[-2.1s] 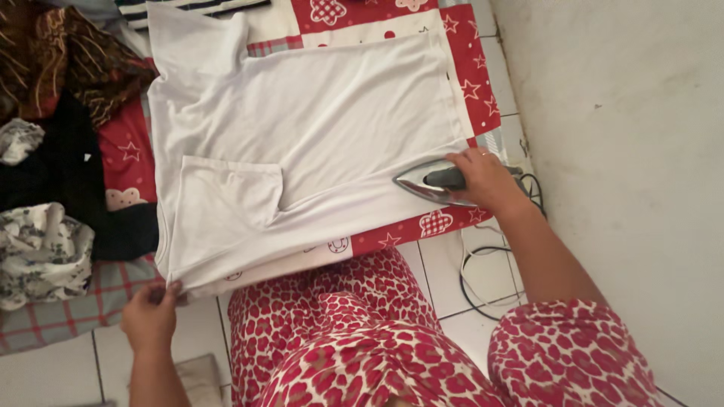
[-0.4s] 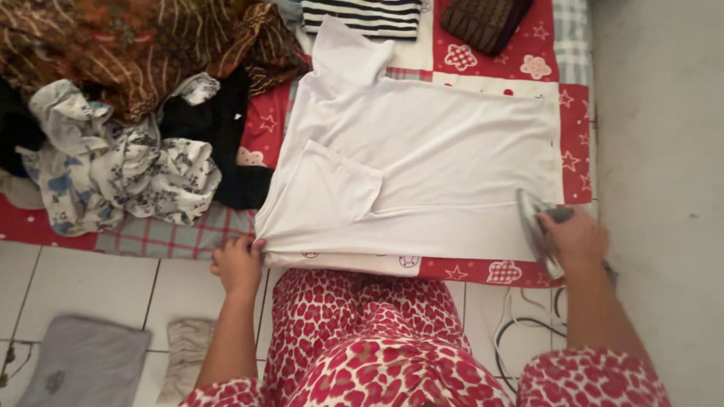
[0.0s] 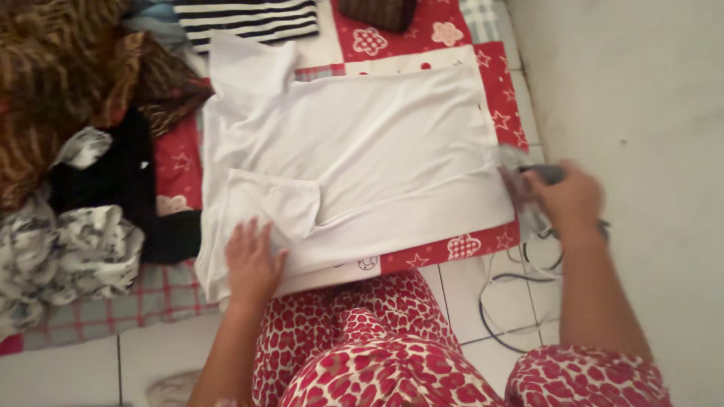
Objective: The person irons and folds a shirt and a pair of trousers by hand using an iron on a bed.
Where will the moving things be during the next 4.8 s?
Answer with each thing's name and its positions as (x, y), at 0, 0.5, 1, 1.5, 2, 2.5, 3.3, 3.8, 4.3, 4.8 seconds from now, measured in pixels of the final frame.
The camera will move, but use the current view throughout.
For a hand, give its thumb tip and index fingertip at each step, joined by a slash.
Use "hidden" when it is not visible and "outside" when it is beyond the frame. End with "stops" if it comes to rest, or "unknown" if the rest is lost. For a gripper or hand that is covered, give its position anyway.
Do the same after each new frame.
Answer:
grey clothes iron: (529, 192) (552, 229) (495, 306) (491, 302) (488, 299) (486, 306) stops
white buttoned T-shirt: (351, 170) (347, 164) (347, 164) (347, 164) (347, 164) (351, 174) (366, 153) (373, 197) (377, 201) (360, 195)
left hand: (286, 250)/(266, 223) (309, 228)/(286, 194) (303, 236)/(281, 202) (304, 235)/(279, 202) (307, 237)/(283, 203) (249, 136)/(225, 109) (228, 169)/(219, 165) (264, 271)/(268, 253) (255, 277)/(255, 264) (238, 134)/(231, 130)
right hand: (525, 176)/(550, 175) (561, 214)/(580, 221) (503, 306)/(511, 310) (485, 308)/(503, 313) (483, 312)/(509, 310) (565, 194)/(585, 185) (508, 127)/(505, 120) (415, 185)/(416, 179) (337, 255)/(334, 250) (476, 127)/(481, 130)

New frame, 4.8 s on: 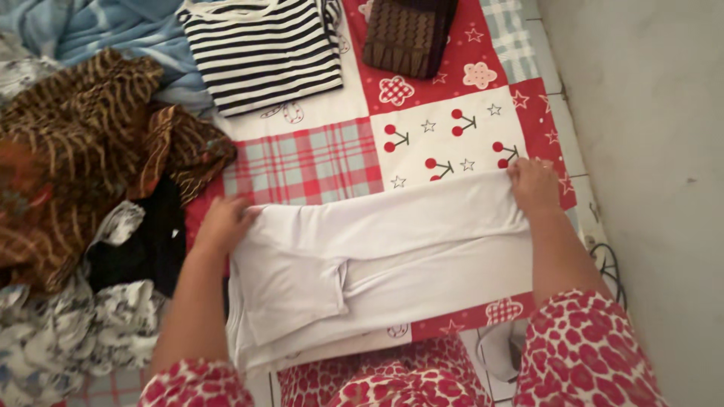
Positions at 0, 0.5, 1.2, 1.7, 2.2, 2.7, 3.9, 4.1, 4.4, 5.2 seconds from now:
grey clothes iron: (533, 351) (533, 351) (533, 351) (608, 380) (448, 210) (572, 180) (574, 357) (576, 371) (592, 374) (592, 374)
white buttoned T-shirt: (385, 266) (392, 263) (382, 253) (382, 253) (382, 253) (382, 253) (382, 253) (382, 253) (379, 235) (351, 261)
left hand: (254, 210)/(247, 204) (291, 254)/(275, 226) (284, 274)/(249, 244) (297, 255)/(268, 225) (378, 248)/(353, 204) (381, 248)/(355, 202) (484, 259)/(484, 214) (507, 216)/(515, 178) (507, 189)/(507, 160) (353, 212)/(372, 209)
right hand: (510, 169)/(517, 170) (481, 203)/(498, 178) (568, 399)/(602, 387) (629, 376)/(637, 382) (426, 210)/(445, 194) (539, 161)/(564, 156) (584, 357)/(591, 362) (584, 382)/(592, 387) (592, 330)/(617, 332) (422, 312)/(435, 285)

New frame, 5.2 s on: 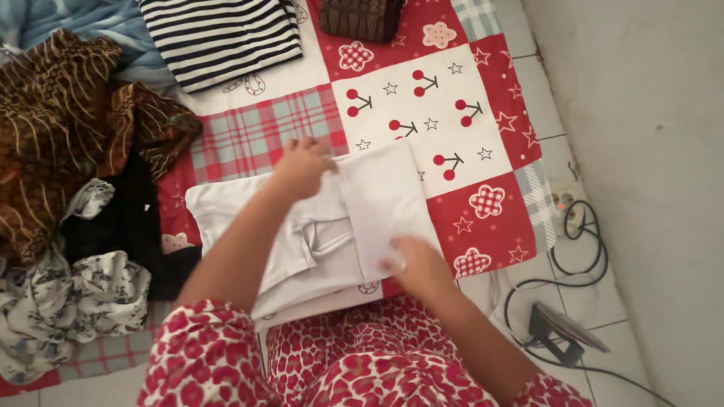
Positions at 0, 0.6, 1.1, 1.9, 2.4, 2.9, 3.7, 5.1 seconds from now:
white buttoned T-shirt: (317, 226) (319, 232) (323, 231) (383, 216) (330, 222) (327, 227) (320, 153) (331, 211)
left hand: (315, 177)/(334, 174) (374, 182)/(379, 148) (379, 182)/(382, 149) (462, 129)/(460, 128) (291, 157)/(291, 152) (304, 244)/(269, 217) (248, 164)/(240, 150) (341, 264)/(319, 266)
right hand: (382, 265)/(396, 241) (404, 209)/(413, 189) (524, 197)/(535, 198) (495, 232)/(508, 229) (330, 272)/(330, 256) (351, 220)/(376, 185) (411, 130)/(422, 126) (328, 183)/(333, 182)

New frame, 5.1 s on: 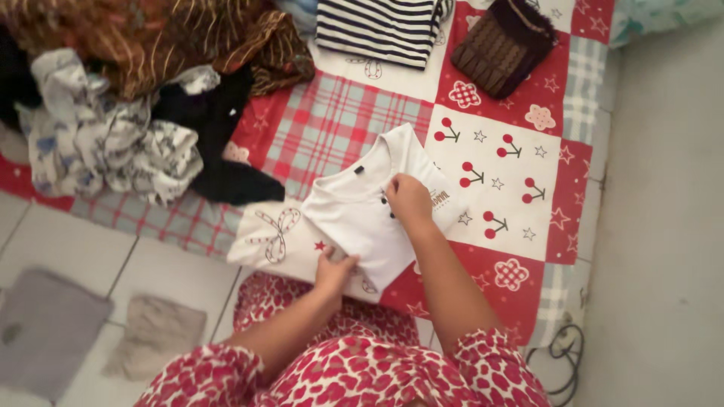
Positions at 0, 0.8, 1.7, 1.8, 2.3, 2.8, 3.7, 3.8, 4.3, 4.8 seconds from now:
white buttoned T-shirt: (379, 209) (225, 255) (7, 375) (13, 358) stops
white garment with blue dinosaur print: (62, 136) (62, 136) (62, 136) (62, 136) (62, 136) (34, 154) (452, 288) (431, 305) (371, 245) (374, 241)
left hand: (358, 258)/(335, 248) (164, 301)/(173, 267) outside (74, 385)/(53, 383) (105, 325)/(73, 330) (57, 212)/outside (307, 267)/(319, 249) (320, 276)/(331, 260) (291, 235)/(288, 206) (300, 201)/(298, 191)
right hand: (389, 185)/(393, 186) (281, 195)/(270, 185) (142, 303)/(133, 288) (144, 292)/(138, 280) (63, 155)/(49, 148) (63, 98)/(57, 97) (588, 314)/(618, 300) (562, 351)/(602, 335) (404, 248)/(411, 222) (388, 235)/(390, 223)

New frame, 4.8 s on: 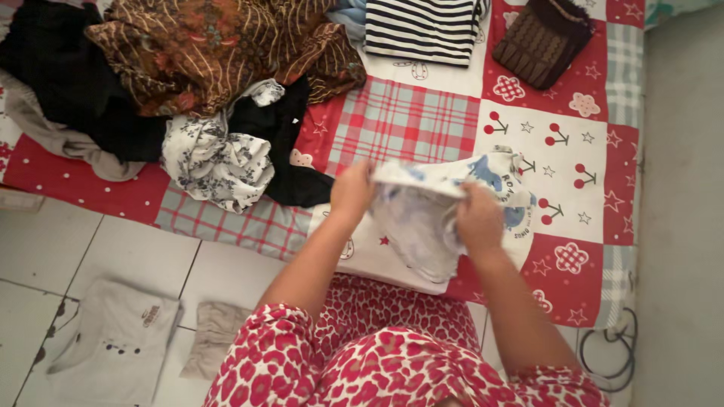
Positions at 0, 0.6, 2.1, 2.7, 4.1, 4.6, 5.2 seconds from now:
white garment with blue dinosaur print: (447, 209) (423, 183) (396, 233) (463, 258) (540, 312) outside (451, 253)
left hand: (374, 178)/(371, 169) (412, 227)/(416, 229) (380, 183)/(388, 181) (484, 286)/(479, 276) (535, 357)/(536, 308) outside/(517, 406) (479, 198)/(477, 181)
right hand: (464, 199)/(464, 188) (423, 272)/(425, 267) (526, 258)/(528, 266) (458, 257)/(462, 238) (608, 313)/(624, 291) outside (494, 217)/(501, 213)

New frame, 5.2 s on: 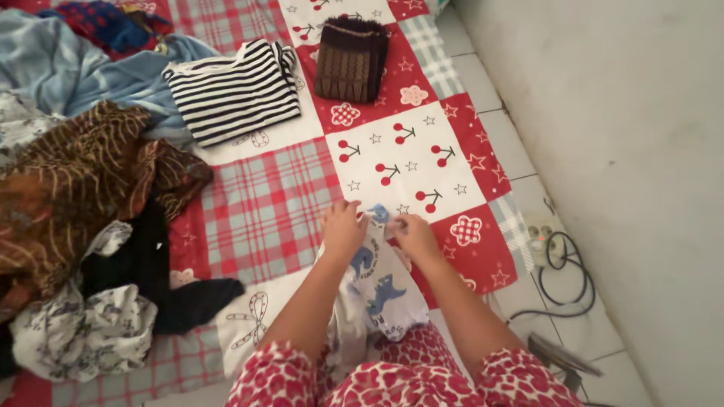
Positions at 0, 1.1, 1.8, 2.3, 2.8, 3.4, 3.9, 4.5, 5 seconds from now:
grey clothes iron: (560, 361) (560, 361) (560, 361) (560, 361) (577, 356) (403, 231) (407, 212) (407, 226) (424, 222)
white garment with blue dinosaur print: (373, 283) (374, 280) (382, 274) (369, 266) (355, 276) (377, 289) (368, 282) (369, 278) (372, 277)
left hand: (366, 223)/(357, 209) (356, 203)/(356, 196) (364, 202)/(368, 193) (352, 221)/(355, 213) (339, 227)/(334, 214) (334, 227)/(336, 228) (344, 230)/(348, 221) (356, 200)/(352, 192) (358, 207)/(353, 207)
right hand: (392, 230)/(398, 222) (396, 234)/(397, 227) (395, 224)/(407, 209) (553, 332)/(569, 340) (582, 345)/(589, 363) (375, 228)/(386, 210) (386, 209)/(400, 194) (391, 226)/(403, 213) (404, 215)/(420, 200)

